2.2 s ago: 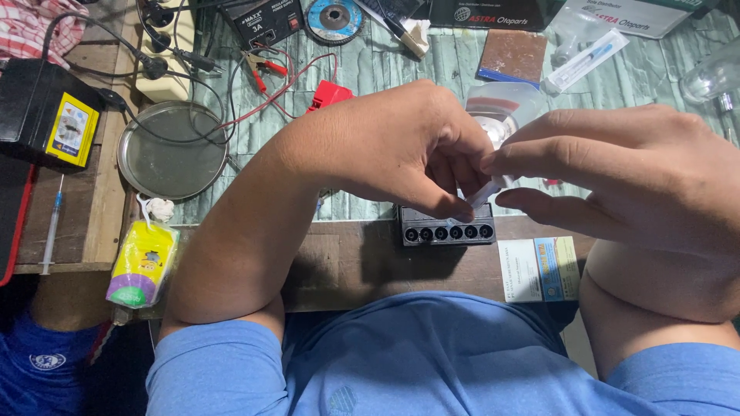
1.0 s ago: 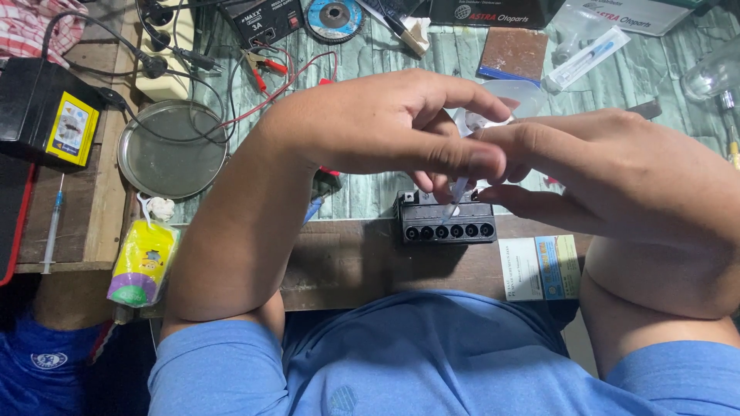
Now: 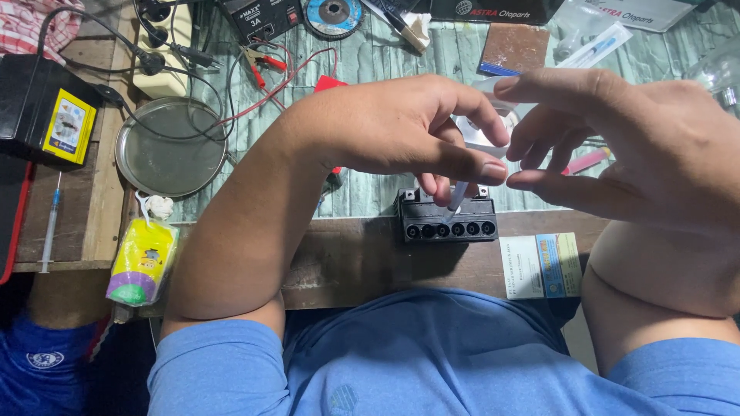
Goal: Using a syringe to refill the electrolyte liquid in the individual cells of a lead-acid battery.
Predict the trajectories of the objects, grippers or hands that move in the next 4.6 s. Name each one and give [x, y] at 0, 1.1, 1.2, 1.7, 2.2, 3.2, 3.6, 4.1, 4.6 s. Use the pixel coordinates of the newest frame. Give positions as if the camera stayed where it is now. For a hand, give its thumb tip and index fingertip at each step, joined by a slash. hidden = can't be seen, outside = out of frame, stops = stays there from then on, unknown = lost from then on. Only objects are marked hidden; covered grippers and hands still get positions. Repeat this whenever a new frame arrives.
clear syringe with white plunger and blue needle hub: [461, 187] [460, 206] [459, 208] [467, 208] [466, 209] [471, 232] [472, 232] hidden hidden
left hand: [499, 175]/[508, 150] [496, 207]/[482, 187] [492, 210]/[478, 191] [474, 225]/[476, 211] [463, 223]/[465, 208] [456, 231]/[494, 248] [454, 235]/[497, 246] [449, 236]/[489, 250] [476, 242]/[491, 250]
right hand: [529, 183]/[506, 87] [541, 185]/[512, 100] [540, 185]/[503, 104] [555, 185]/[540, 101] [550, 184]/[527, 117] [542, 182]/[520, 122] [539, 180]/[518, 124] [539, 180]/[518, 125] [538, 180]/[516, 132]

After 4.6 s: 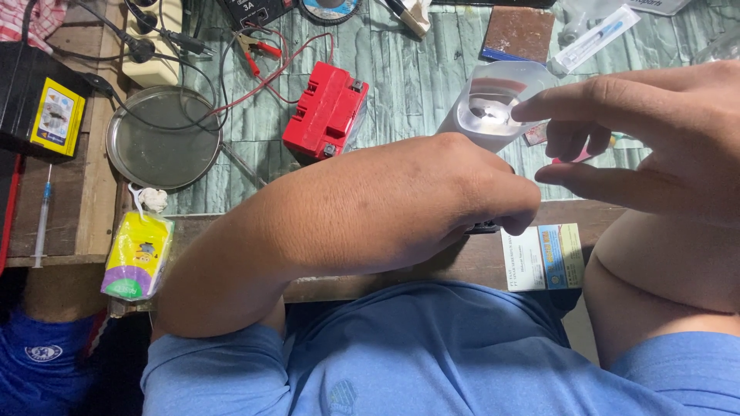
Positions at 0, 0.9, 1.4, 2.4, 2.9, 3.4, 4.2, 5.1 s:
clear syringe with white plunger and blue needle hub: hidden hidden hidden [470, 209] [470, 213] [468, 211] [468, 211] [488, 203]
left hand: [478, 237]/[493, 244] [465, 236]/[494, 236] [451, 225]/[486, 231] [458, 237]/[495, 211] [468, 237]/[469, 219] [472, 232]/[475, 213] [470, 230]/[474, 206] [470, 230]/[483, 194]
right hand: [543, 171]/[520, 120] [545, 177]/[518, 121] [542, 179]/[517, 119] [543, 177]/[510, 122] [493, 233]/[463, 210] [489, 232]/[456, 212] [494, 225]/[468, 199] [527, 208]/[511, 185]

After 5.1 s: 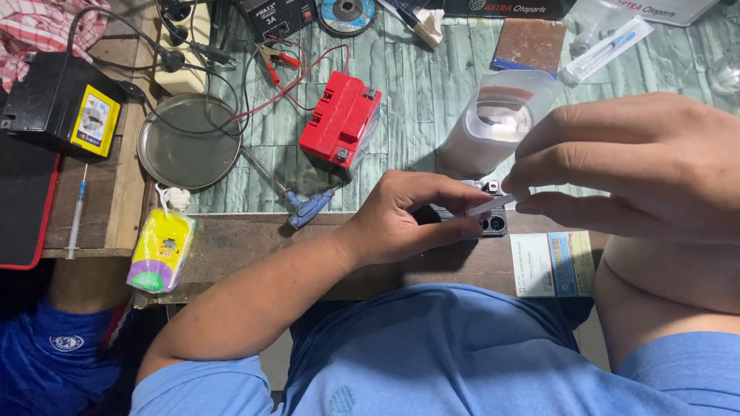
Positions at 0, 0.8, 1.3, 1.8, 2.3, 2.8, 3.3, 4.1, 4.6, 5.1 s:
clear syringe with white plunger and blue needle hub: [490, 205] [484, 214] [522, 191] [702, 46] [674, 38] [655, 45] [628, 61] [607, 73] [595, 73] [616, 183]
left hand: [474, 232]/[487, 197] [430, 168]/[450, 162] [423, 161]/[448, 155] [419, 162]/[442, 154] [420, 162]/[446, 158] [416, 161]/[444, 157] [413, 165]/[442, 157] [402, 145]/[443, 153] [403, 144]/[440, 155] [418, 139]/[437, 147]
right hand: [526, 209]/[511, 187] [492, 232]/[458, 213] [515, 213]/[484, 213] outside outside outside outside [659, 68]/[658, 4] [664, 35]/[650, 4] [680, 223]/[672, 207]

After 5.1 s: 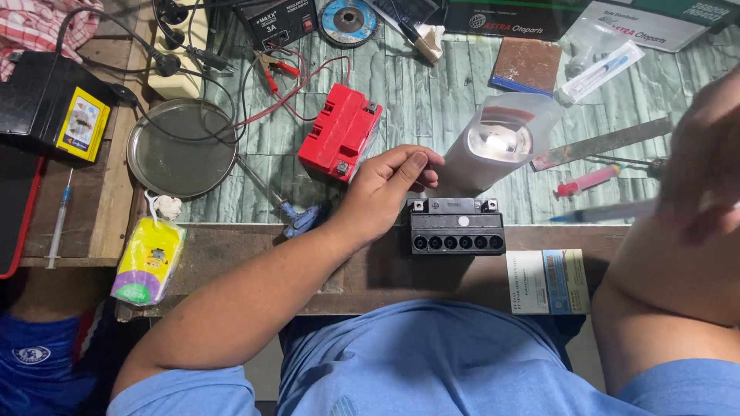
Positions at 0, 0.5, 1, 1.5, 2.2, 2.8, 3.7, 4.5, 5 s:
clear syringe with white plunger and blue needle hub: [619, 211] [481, 241] [465, 241] [458, 237] [458, 232] [456, 244] [460, 238] [459, 233] [461, 229]
left hand: [421, 157]/[439, 164] [436, 178]/[429, 181] [413, 155]/[418, 189] [414, 156]/[424, 189] [427, 170]/[430, 201] [434, 185]/[434, 207] [464, 251]/[460, 226] [461, 245]/[462, 224] [460, 244]/[463, 222]
right hand: [680, 253]/[676, 240] [521, 262]/[507, 250] [492, 253]/[457, 245] [480, 252]/[455, 234] [466, 243]/[462, 228] [465, 257]/[462, 245] [475, 251]/[451, 229] [479, 239]/[463, 223] [480, 238]/[464, 217]

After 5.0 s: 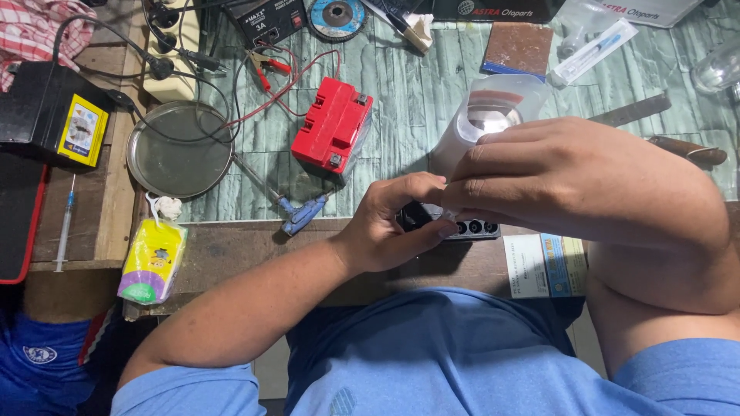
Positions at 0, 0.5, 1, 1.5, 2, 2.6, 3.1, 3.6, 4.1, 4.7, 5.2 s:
right hand: [467, 220]/[452, 201] [473, 218]/[447, 200] [480, 218]/[448, 201] [481, 217]/[458, 206] [471, 233]/[435, 210] [479, 229]/[451, 217] [479, 236]/[444, 218] [470, 247]/[445, 222] [474, 241]/[442, 212] [483, 234]/[446, 207] [487, 234]/[444, 209]

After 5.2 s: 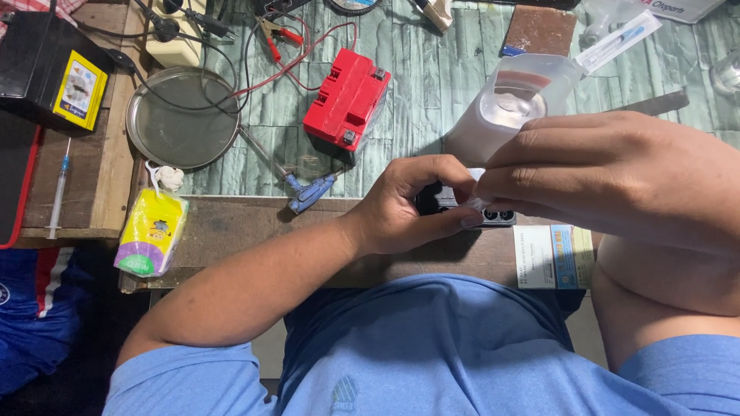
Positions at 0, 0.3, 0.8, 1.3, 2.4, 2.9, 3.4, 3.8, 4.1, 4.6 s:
clear syringe with white plunger and blue needle hub: [476, 203] [476, 203] [478, 201] [480, 201] [487, 200] [628, 11] [582, 40] [578, 44] [575, 52] [604, 86]
left hand: [476, 216]/[471, 198] [476, 217]/[470, 197] [476, 216]/[470, 197] [477, 216]/[473, 193] [453, 196]/[455, 167] [426, 145]/[436, 134] [419, 142]/[436, 133] stops
right hand: [513, 215]/[469, 187] [512, 214]/[470, 185] [516, 211]/[473, 183] [516, 211]/[481, 185] [508, 206]/[484, 195] outside outside outside outside [614, 93]/[594, 95]

